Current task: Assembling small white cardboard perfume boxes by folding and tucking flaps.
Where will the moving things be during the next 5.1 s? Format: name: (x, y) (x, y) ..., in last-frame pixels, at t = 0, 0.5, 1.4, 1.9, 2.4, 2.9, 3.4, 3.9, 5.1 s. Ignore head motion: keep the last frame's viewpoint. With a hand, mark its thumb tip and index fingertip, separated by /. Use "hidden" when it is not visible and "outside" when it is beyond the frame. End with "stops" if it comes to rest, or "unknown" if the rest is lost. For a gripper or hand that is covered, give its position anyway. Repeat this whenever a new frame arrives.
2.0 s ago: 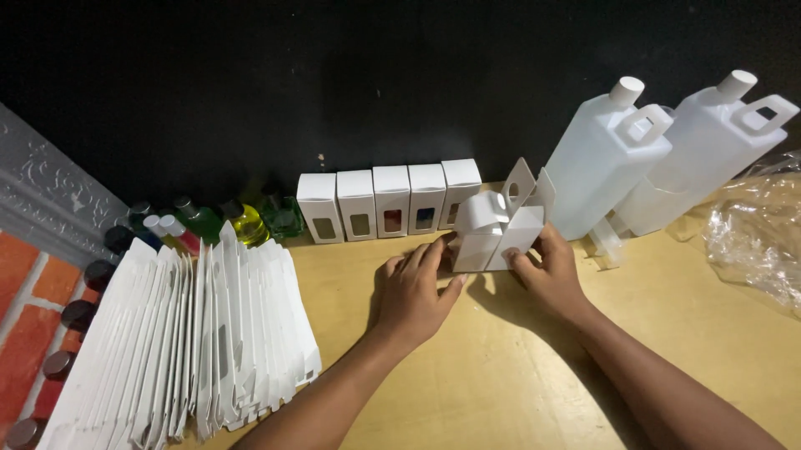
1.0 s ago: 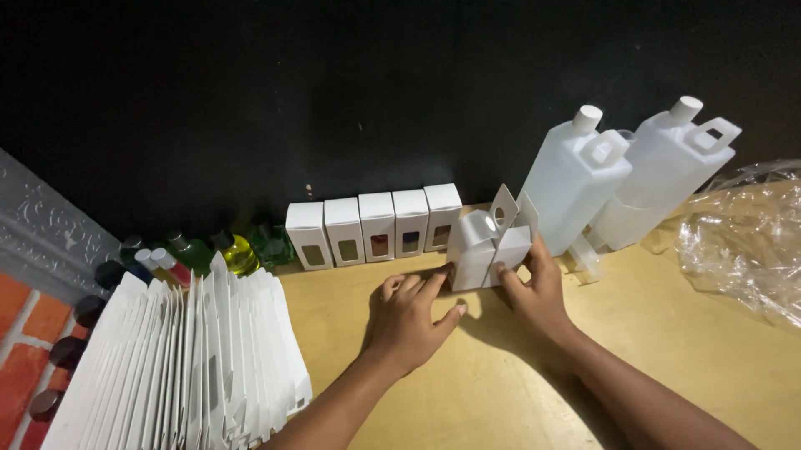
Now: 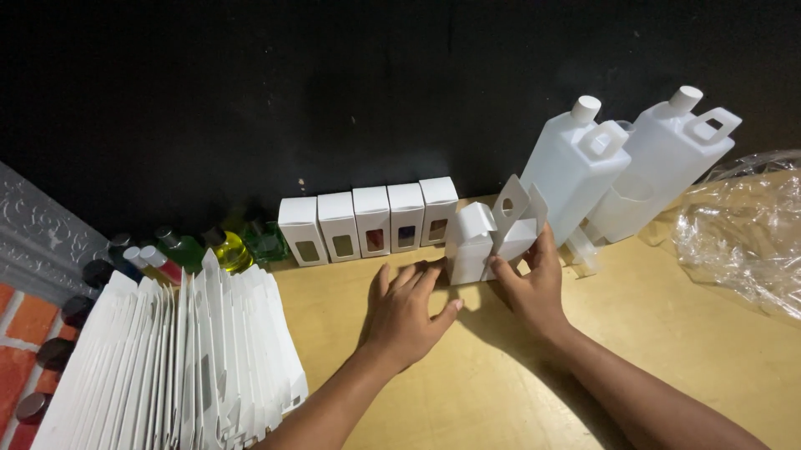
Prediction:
tall white window box with round-holed flap: (513, 239) (566, 225) (463, 225) (433, 257) (399, 309) (416, 321) (417, 332) (405, 299) (421, 248)
left hand: (454, 303)/(438, 264) (458, 302)/(435, 251) (455, 313)/(431, 243) (459, 341)/(430, 275) (430, 358)/(397, 265) (458, 364)/(424, 283) (461, 361)/(436, 290) (480, 364)/(450, 336) (405, 261)/(376, 178)
right hand: (493, 263)/(526, 208) (552, 243)/(593, 205) (499, 207)/(459, 170) (467, 234)/(433, 215) (503, 281)/(483, 285) (437, 342)/(458, 338) (433, 330)/(453, 345) (512, 286)/(451, 323) (415, 298)/(417, 252)

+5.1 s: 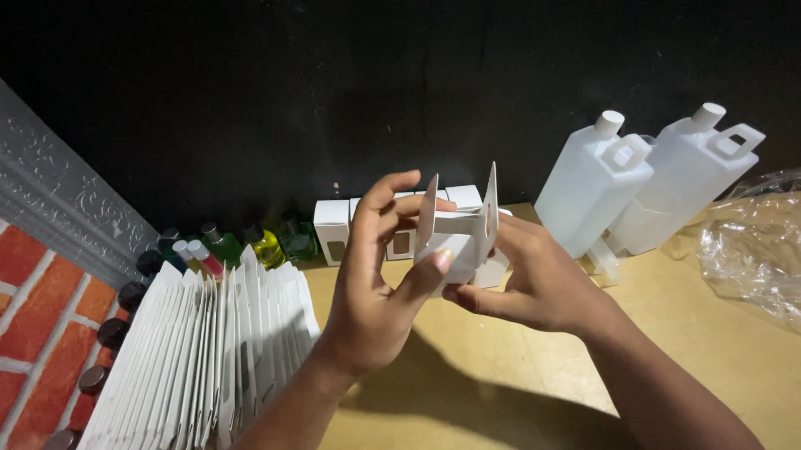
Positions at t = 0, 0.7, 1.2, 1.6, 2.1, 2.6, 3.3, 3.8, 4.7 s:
tall white window box with round-holed flap: (456, 246) (448, 283) (462, 259) (546, 259) (557, 258) (535, 253) (537, 252) (533, 251) (542, 252)
small white box with curved tuck flap: (493, 265) (493, 265) (493, 265) (493, 265) (493, 265) (493, 265) (499, 250) (494, 251) (502, 250)
left hand: (446, 254)/(419, 181) (445, 278)/(446, 242) (446, 262)/(409, 161) (438, 259)/(389, 164) (493, 292)/(453, 250) (502, 311)/(463, 254) (511, 318)/(472, 257) (510, 315)/(466, 254) (517, 326)/(474, 253)
right hand: (447, 294)/(449, 252) (448, 324)/(445, 291) (461, 292)/(460, 249) (555, 300)/(541, 268) (568, 276)/(558, 251) (540, 270)/(536, 253) (527, 274)/(529, 246) (531, 275)/(536, 235) (534, 277)/(542, 280)

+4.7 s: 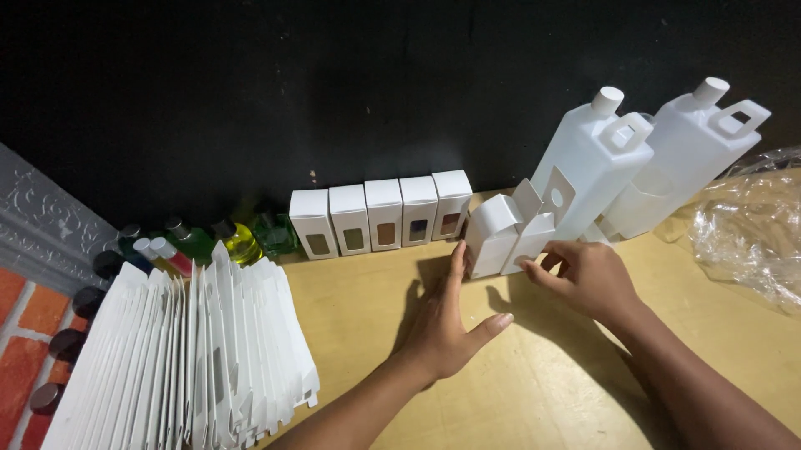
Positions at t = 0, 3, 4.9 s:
right hand: (524, 264)/(532, 266) (288, 372)/(288, 342) (307, 341)/(320, 353)

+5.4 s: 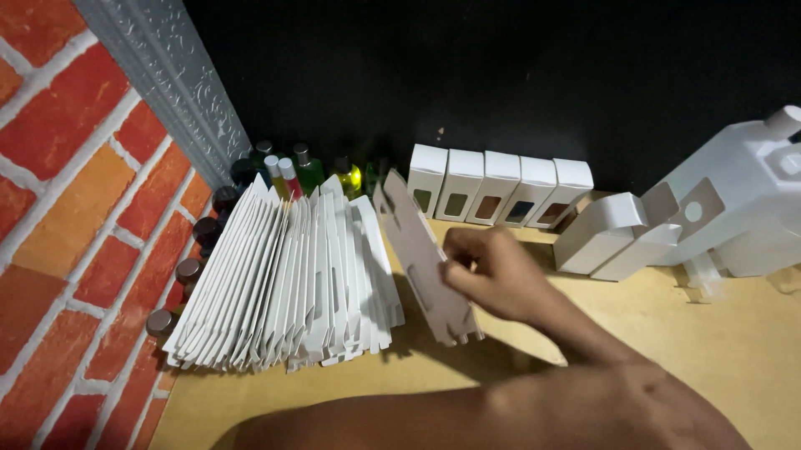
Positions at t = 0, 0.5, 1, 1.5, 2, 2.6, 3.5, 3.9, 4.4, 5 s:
white folding window carton: (423, 260) (569, 216) (570, 265) (603, 193) (534, 335) (531, 325) (543, 321) stops
left hand: (657, 440)/outside (591, 381)/(646, 267) (528, 304)/(618, 182) (633, 279)/(597, 143) (551, 385)/(516, 293) (520, 383)/(507, 296) (528, 359)/(535, 315) (525, 359)/(535, 322) (527, 366)/(529, 320) (526, 367)/(529, 317)
right hand: (448, 266)/(451, 279) (604, 197)/(611, 220) (576, 212)/(564, 214) (759, 271)/(679, 203) (560, 358)/(574, 295) (543, 355)/(583, 304) (539, 356)/(598, 318) (549, 355)/(590, 325) (542, 350)/(593, 331) (551, 350)/(589, 319)

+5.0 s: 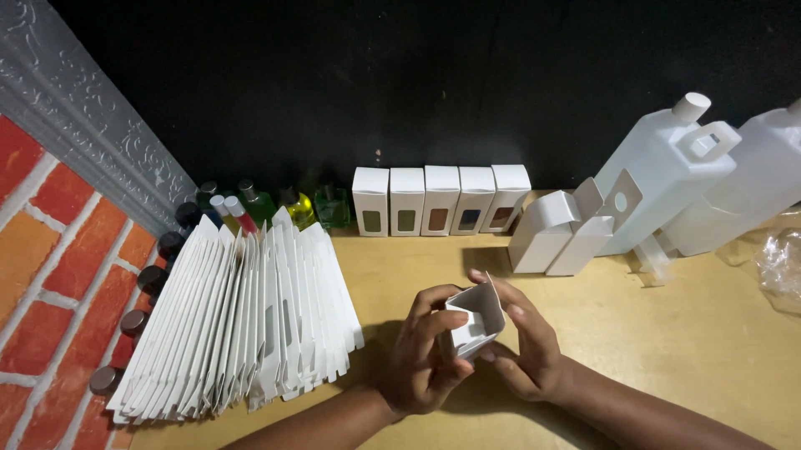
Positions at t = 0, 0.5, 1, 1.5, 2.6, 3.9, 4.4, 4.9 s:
white folding window carton: (473, 320) (476, 336) (478, 355) (477, 377) (478, 374) (483, 361) (489, 334) (484, 339)
left hand: (461, 367)/(465, 318) (432, 340)/(454, 287) (450, 386)/(467, 330) (442, 388)/(462, 349) (461, 402)/(468, 340) (483, 432)/(471, 319) (481, 371)/(468, 298) (457, 316)/(482, 287)
right hand: (494, 347)/(514, 313) (499, 369)/(531, 297) (499, 384)/(490, 344) (499, 404)/(482, 362) (509, 405)/(492, 357) (501, 397)/(498, 350) (499, 366)/(512, 306) (496, 383)/(502, 299)

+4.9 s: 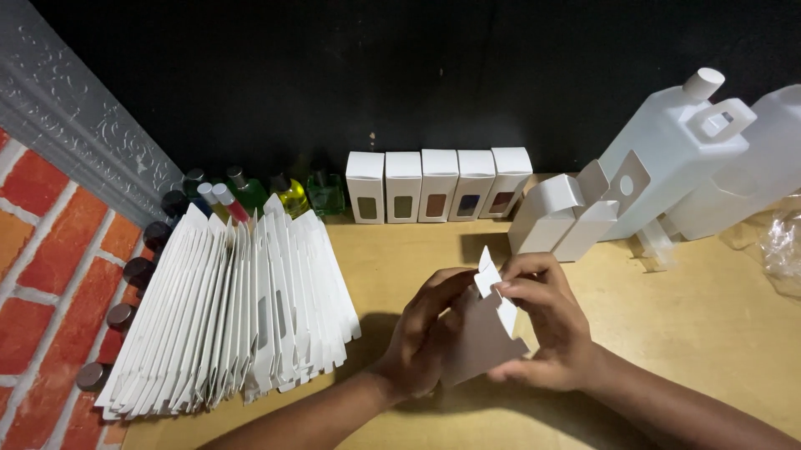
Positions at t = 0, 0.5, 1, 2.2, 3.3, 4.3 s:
white folding window carton: (482, 331) (467, 326) (458, 333) (473, 329) (485, 348) (476, 348)
left hand: (454, 308)/(480, 277) (435, 347)/(473, 306) (422, 327)/(486, 313) (464, 386)/(457, 277) (487, 395)/(482, 309) (475, 384)/(456, 362)
right hand: (495, 376)/(501, 289) (507, 352)/(523, 270) (485, 347)/(486, 282) (496, 349)/(508, 310) (488, 391)/(531, 359) (486, 388)/(489, 337)

